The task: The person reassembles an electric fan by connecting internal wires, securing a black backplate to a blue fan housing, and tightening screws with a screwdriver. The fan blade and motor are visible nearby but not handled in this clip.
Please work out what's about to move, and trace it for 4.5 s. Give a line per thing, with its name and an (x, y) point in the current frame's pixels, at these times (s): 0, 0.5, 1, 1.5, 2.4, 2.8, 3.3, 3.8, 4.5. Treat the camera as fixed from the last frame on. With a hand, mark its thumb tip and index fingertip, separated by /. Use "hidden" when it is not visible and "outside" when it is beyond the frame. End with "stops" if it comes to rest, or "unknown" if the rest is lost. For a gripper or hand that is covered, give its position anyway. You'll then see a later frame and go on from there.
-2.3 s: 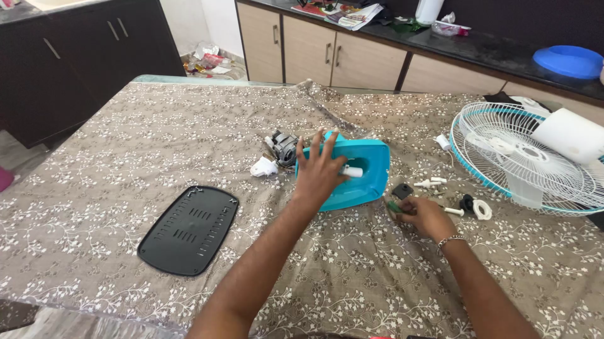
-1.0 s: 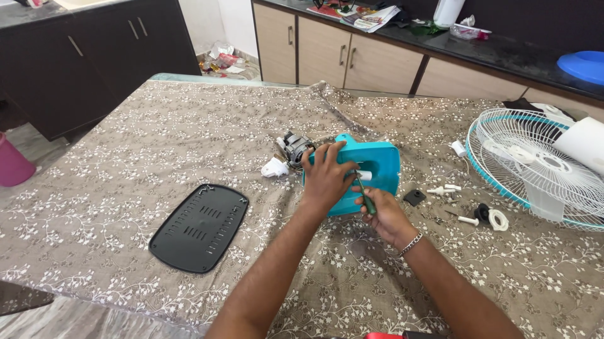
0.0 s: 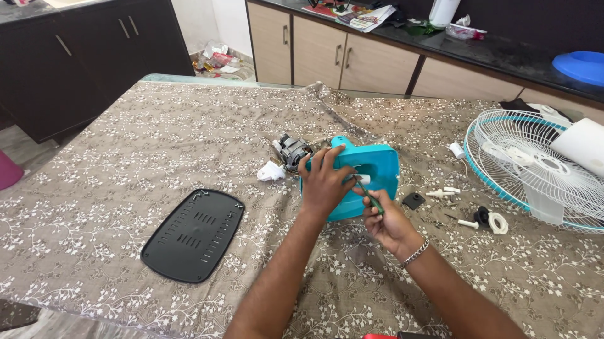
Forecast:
green-handled screwdriver: (371, 198) (369, 193) (363, 189) stops
right hand: (372, 191)/(356, 191) (357, 206)/(360, 185) (369, 209)/(362, 200) (374, 201)/(371, 192) (368, 205)/(369, 193) (369, 205)/(370, 191) (371, 203)/(368, 190) (368, 206)/(367, 199) (369, 205)/(368, 197)

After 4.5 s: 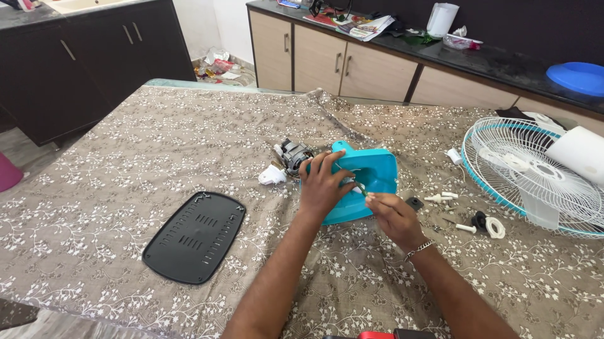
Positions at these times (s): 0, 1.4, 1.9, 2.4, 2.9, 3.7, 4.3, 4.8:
green-handled screwdriver: (364, 192) (363, 194) (361, 196) (360, 194) (373, 194) (370, 194) (389, 216) (424, 206)
left hand: (354, 187)/(348, 178) (351, 184)/(349, 177) (350, 184)/(348, 178) (351, 184)/(350, 177) (350, 181)/(347, 179) (357, 182)/(346, 179) (373, 216)/(372, 209) (379, 210)/(366, 202)
right hand: (368, 207)/(367, 200) (365, 212)/(359, 207) (359, 214)/(354, 208) (357, 215)/(353, 204) (367, 199)/(362, 196) (362, 195)/(357, 194) (382, 208)/(371, 206) (415, 206)/(412, 200)

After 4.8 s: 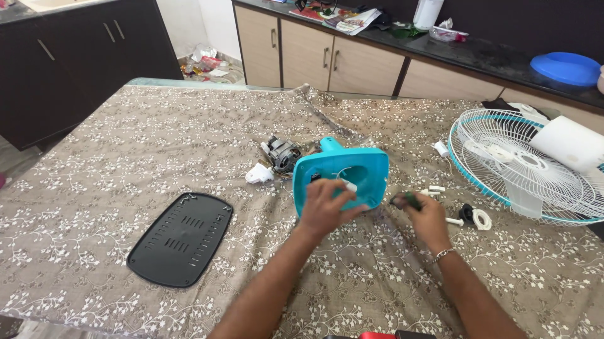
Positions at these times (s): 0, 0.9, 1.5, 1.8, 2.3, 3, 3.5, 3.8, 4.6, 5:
green-handled screwdriver: (410, 201) (415, 202) (373, 221) (373, 226) (380, 222) (378, 225) hidden hidden (366, 231) (366, 231)
left hand: (364, 207)/(351, 199) (297, 176)/(289, 163) (210, 210)/(210, 204) (225, 215)/(229, 207) (223, 216)/(224, 209) (303, 216)/(303, 211) (356, 220)/(359, 214) (354, 199)/(350, 185) (341, 191)/(334, 174) (342, 191)/(336, 177)
right hand: (401, 201)/(397, 195) (406, 199)/(410, 191) (365, 225)/(364, 213) (365, 230)/(362, 217) (370, 228)/(369, 210) (363, 226)/(359, 219) (366, 219)/(359, 216) (363, 221)/(362, 221) (355, 207)/(358, 190) (351, 197)/(352, 180)

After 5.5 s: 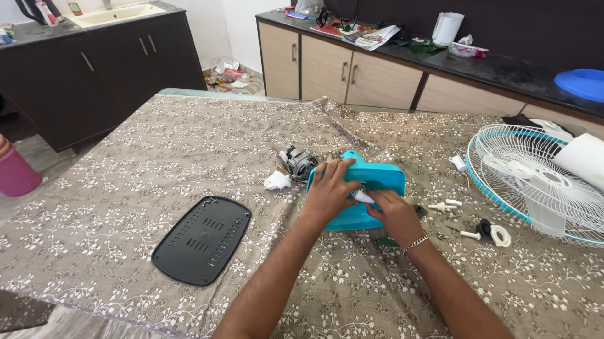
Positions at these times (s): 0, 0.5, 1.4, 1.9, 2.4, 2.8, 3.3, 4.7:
right hand: (368, 207)/(368, 192) (367, 198)/(363, 194) (363, 193)/(362, 190) stops

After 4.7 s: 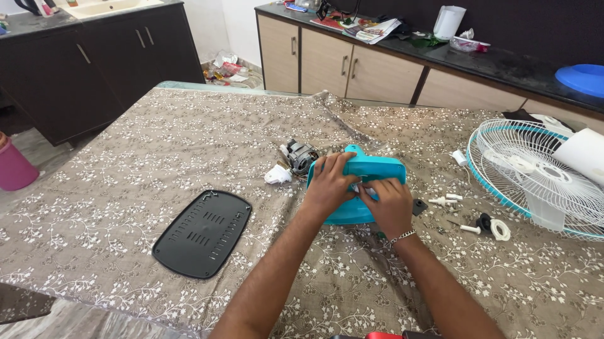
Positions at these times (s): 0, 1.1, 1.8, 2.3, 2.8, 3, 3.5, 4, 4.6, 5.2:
green-handled screwdriver: (383, 235) (383, 235) (383, 235) (383, 235) (383, 235) (383, 235) (383, 235) (383, 235) (390, 211) (384, 190)
right hand: (361, 188)/(367, 187) (357, 189)/(367, 184) (359, 189)/(365, 185) (360, 190)/(365, 185) (356, 188)/(366, 183) (360, 189)/(366, 184) (359, 185)/(369, 187) (385, 223)/(388, 219) (389, 218)/(386, 210) (376, 193)/(382, 187)

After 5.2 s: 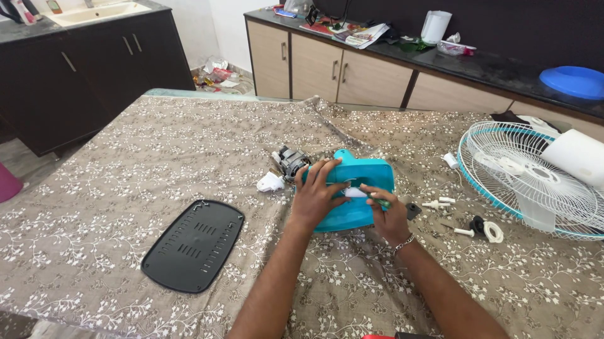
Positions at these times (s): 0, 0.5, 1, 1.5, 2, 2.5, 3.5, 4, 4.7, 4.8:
green-handled screwdriver: (376, 199) (367, 202) (366, 203) (361, 202) (351, 196) (353, 197) (352, 196) (352, 195) (355, 196) (357, 198)
right hand: (368, 200)/(374, 194) (359, 204)/(366, 196) (357, 205)/(365, 196) (355, 206)/(360, 199) (354, 209)/(351, 206) (353, 211)/(344, 206) (353, 214)/(348, 209) (350, 211)/(346, 207) (353, 215)/(352, 209) (356, 213)/(352, 209)

